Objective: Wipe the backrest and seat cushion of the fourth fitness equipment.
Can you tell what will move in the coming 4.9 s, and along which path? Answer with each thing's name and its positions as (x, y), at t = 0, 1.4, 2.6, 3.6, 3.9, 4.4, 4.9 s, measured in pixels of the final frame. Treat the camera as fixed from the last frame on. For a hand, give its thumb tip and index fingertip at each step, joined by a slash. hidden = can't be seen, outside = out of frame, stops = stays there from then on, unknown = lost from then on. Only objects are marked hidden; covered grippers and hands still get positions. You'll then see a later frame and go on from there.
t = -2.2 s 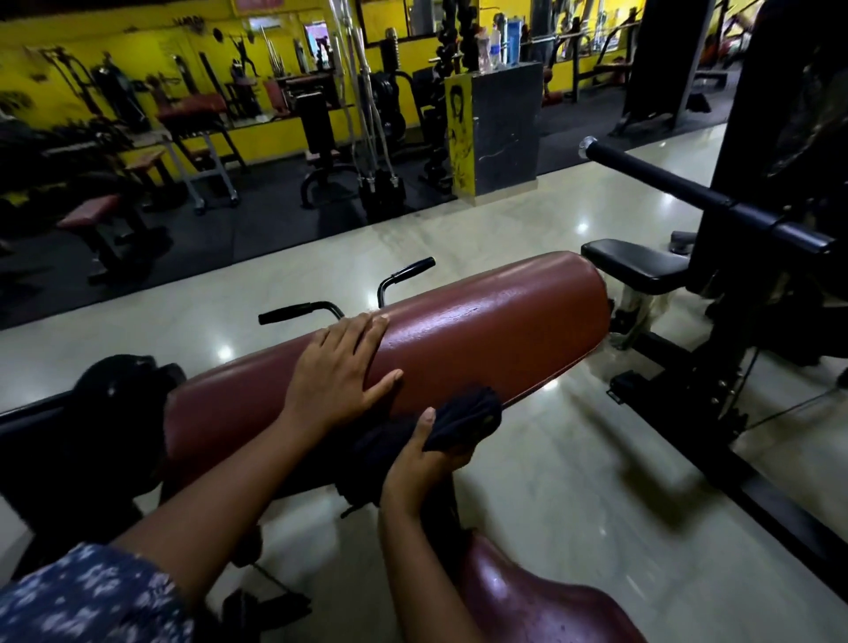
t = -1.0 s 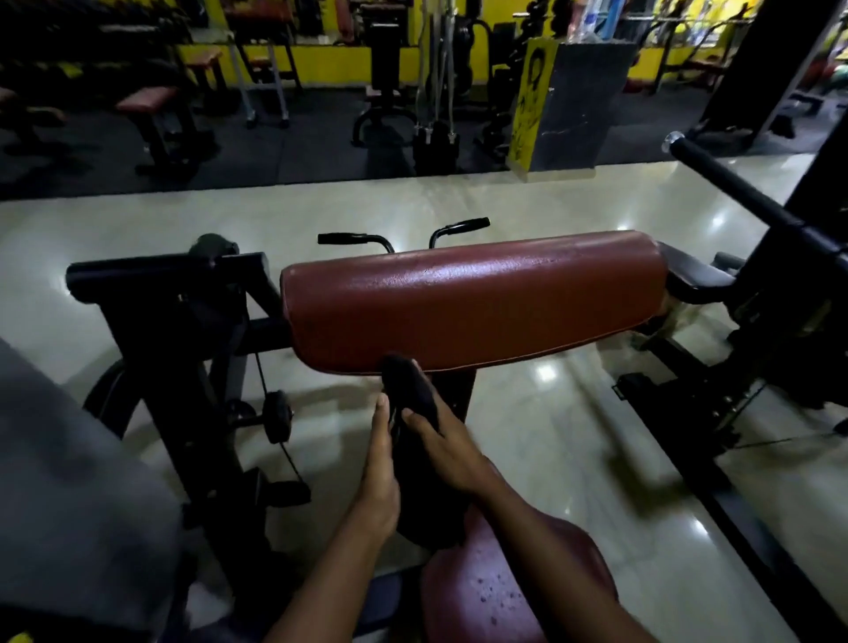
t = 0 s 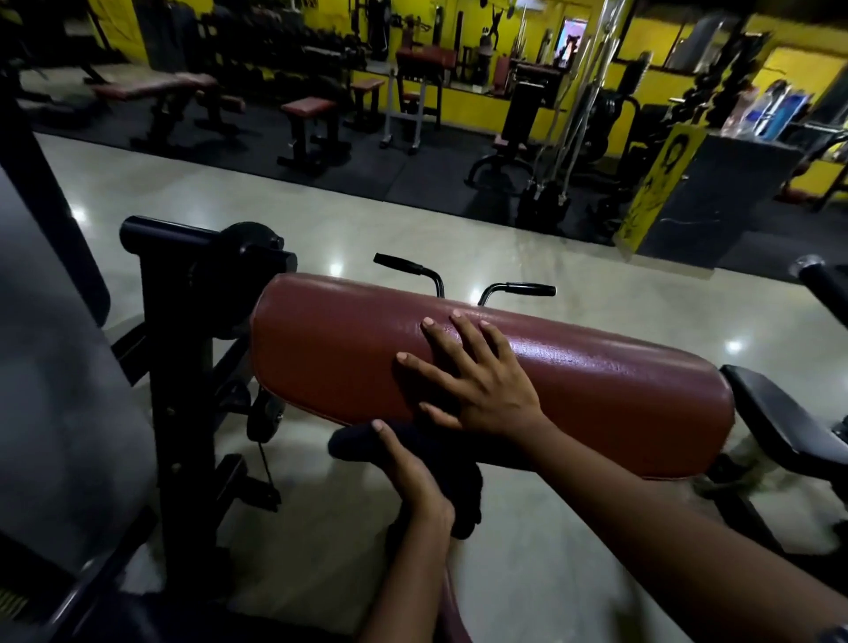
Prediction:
dark navy cleaning cloth: (427, 461) (264, 350) (358, 340) (562, 378) (614, 386) (662, 401) (669, 451)
left hand: (367, 414)/(374, 426) (261, 274)/(267, 289) (327, 291)/(333, 259) (485, 337)/(482, 314) (509, 352)/(494, 326) (606, 384)/(586, 342) (613, 386)/(591, 339)
right hand: (422, 394)/(406, 344) (316, 326)/(328, 280) (332, 307)/(370, 275) (538, 350)/(557, 327) (577, 334)/(595, 324) (660, 343)/(667, 335) (719, 419)/(757, 442)

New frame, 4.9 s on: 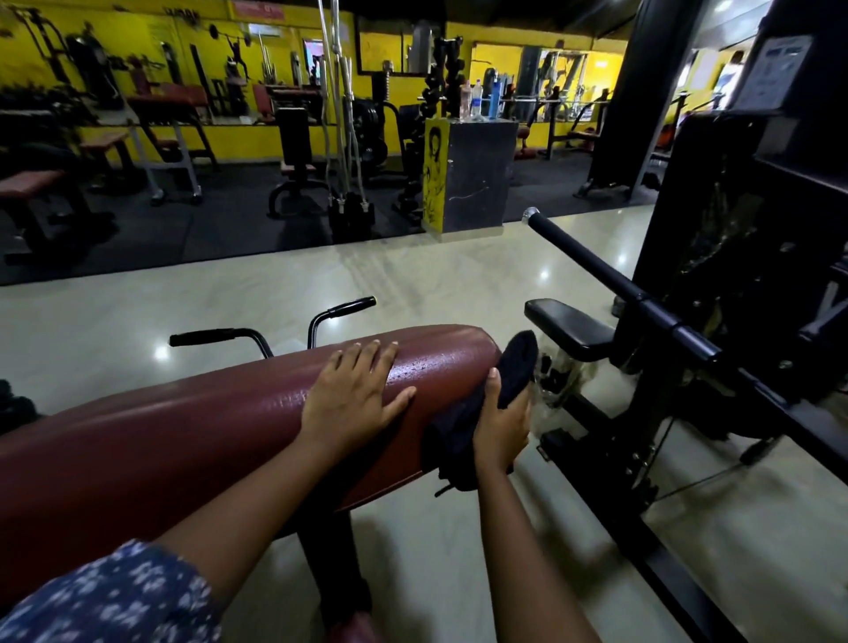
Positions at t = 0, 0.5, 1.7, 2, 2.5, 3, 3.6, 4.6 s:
dark navy cleaning cloth: (477, 414) (383, 501) outside outside outside outside outside outside
left hand: (409, 387)/(383, 350) (340, 490)/(334, 433) outside outside outside outside outside outside
right hand: (495, 372)/(528, 374) (387, 479)/(412, 483) outside outside outside outside outside outside

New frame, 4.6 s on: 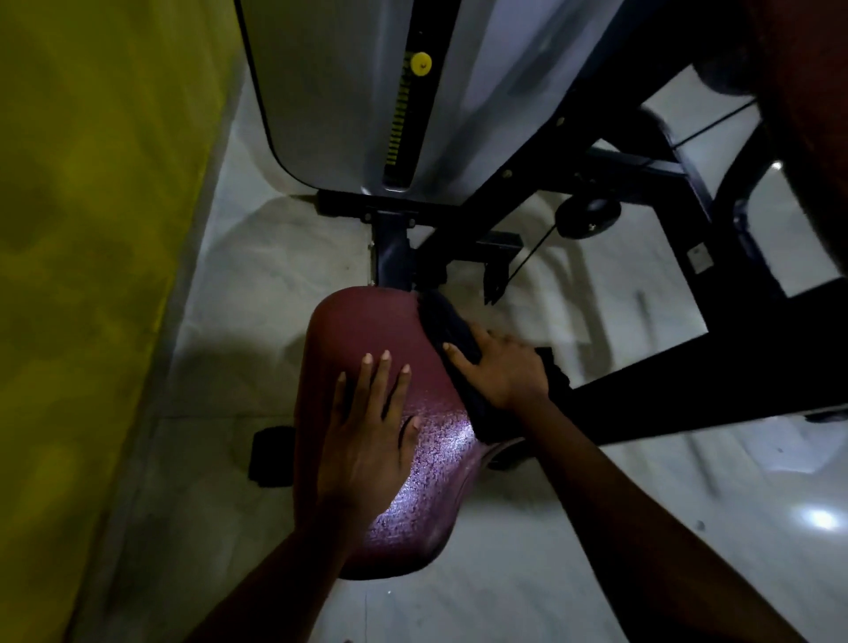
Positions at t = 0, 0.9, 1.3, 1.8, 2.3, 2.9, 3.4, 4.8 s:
dark navy cleaning cloth: (480, 374) (454, 488) (458, 465) (350, 471) (339, 422) (372, 315) (493, 386) (470, 428)
left hand: (412, 416)/(399, 373) (403, 424)/(399, 383) (309, 421)/(299, 404) (249, 433)/(294, 424) (242, 415)/(270, 411) (322, 354)/(304, 372) (328, 356)/(311, 372) (320, 395)/(296, 381)
right hand: (448, 344)/(465, 318) (426, 472)/(480, 453) (434, 438)/(476, 412) (299, 486)/(305, 426) (292, 483)/(289, 450) (325, 305)/(335, 276) (460, 350)/(480, 333) (430, 412)/(467, 382)

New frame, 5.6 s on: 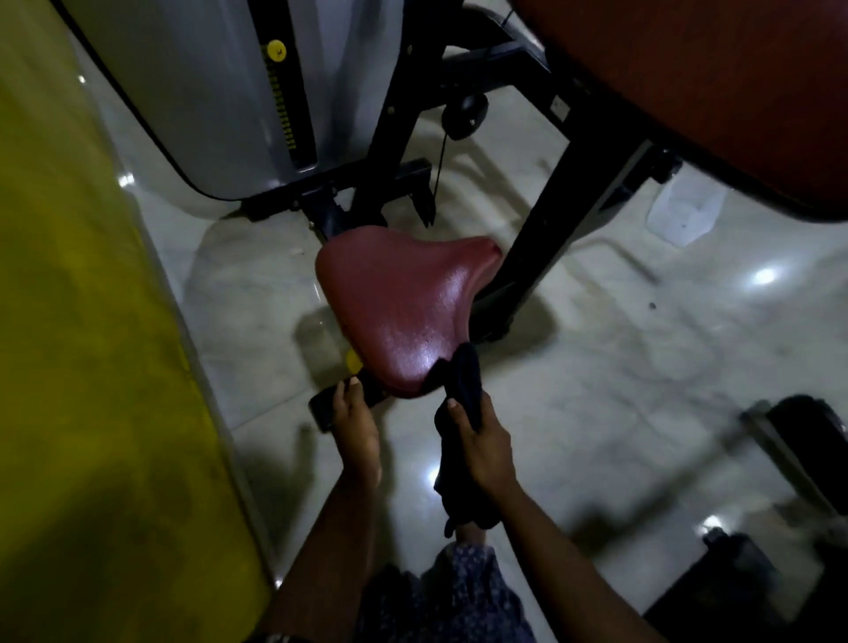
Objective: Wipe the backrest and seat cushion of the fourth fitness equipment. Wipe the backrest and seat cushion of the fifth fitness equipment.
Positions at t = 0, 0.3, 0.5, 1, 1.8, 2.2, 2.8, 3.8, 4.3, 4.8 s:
dark navy cleaning cloth: (462, 435) (548, 486) (683, 512) outside outside outside outside outside outside outside
left hand: (354, 381)/(348, 379) (444, 409)/(431, 393) (582, 395)/(569, 371) outside outside outside outside outside outside outside
right hand: (453, 402)/(456, 392) (558, 428)/(555, 412) (719, 437)/(705, 421) outside outside outside outside outside outside outside

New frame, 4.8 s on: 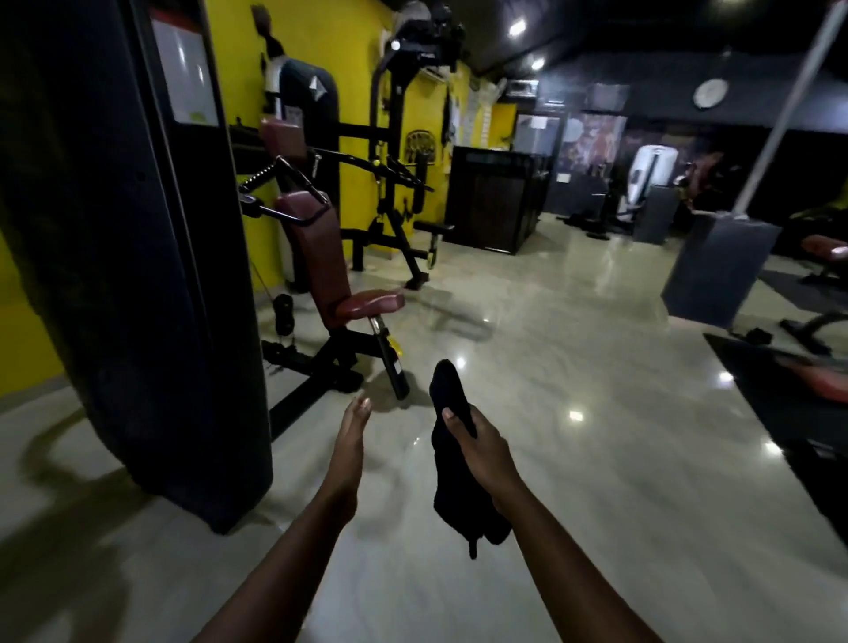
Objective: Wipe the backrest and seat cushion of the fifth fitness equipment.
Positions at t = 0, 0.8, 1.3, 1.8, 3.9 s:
dark navy cleaning cloth: (462, 459) (401, 261) (359, 223) (308, 196) (328, 225)
left hand: (368, 400)/(362, 389) (357, 242)/(352, 244) (324, 212)/(314, 217) (282, 195)/(269, 204) (297, 210)/(272, 206)
right hand: (446, 408)/(446, 405) (393, 238)/(392, 244) (353, 206)/(350, 207) (303, 188)/(302, 185) (326, 215)/(331, 221)

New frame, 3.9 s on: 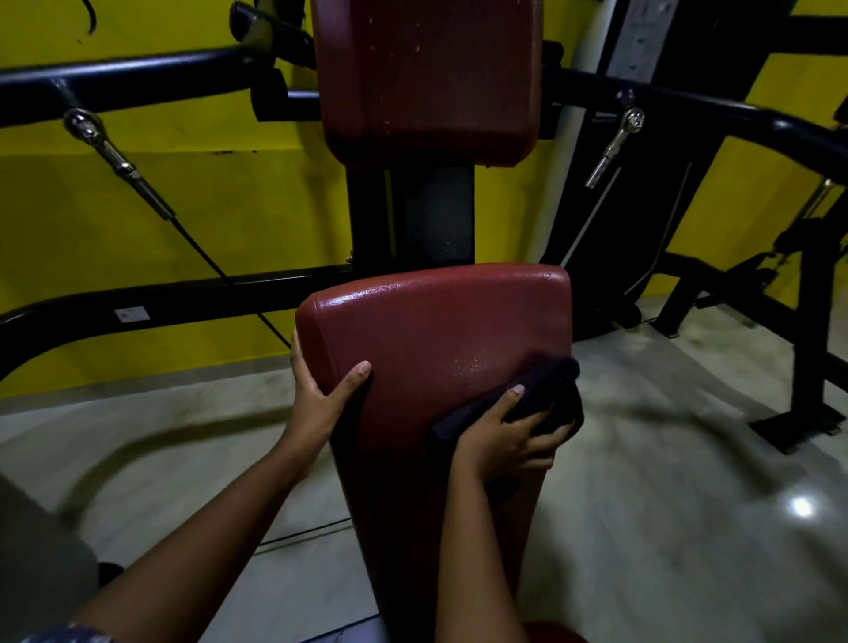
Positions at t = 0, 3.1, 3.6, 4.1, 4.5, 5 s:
dark navy cleaning cloth: (510, 411) hidden hidden (426, 602) outside (574, 472)

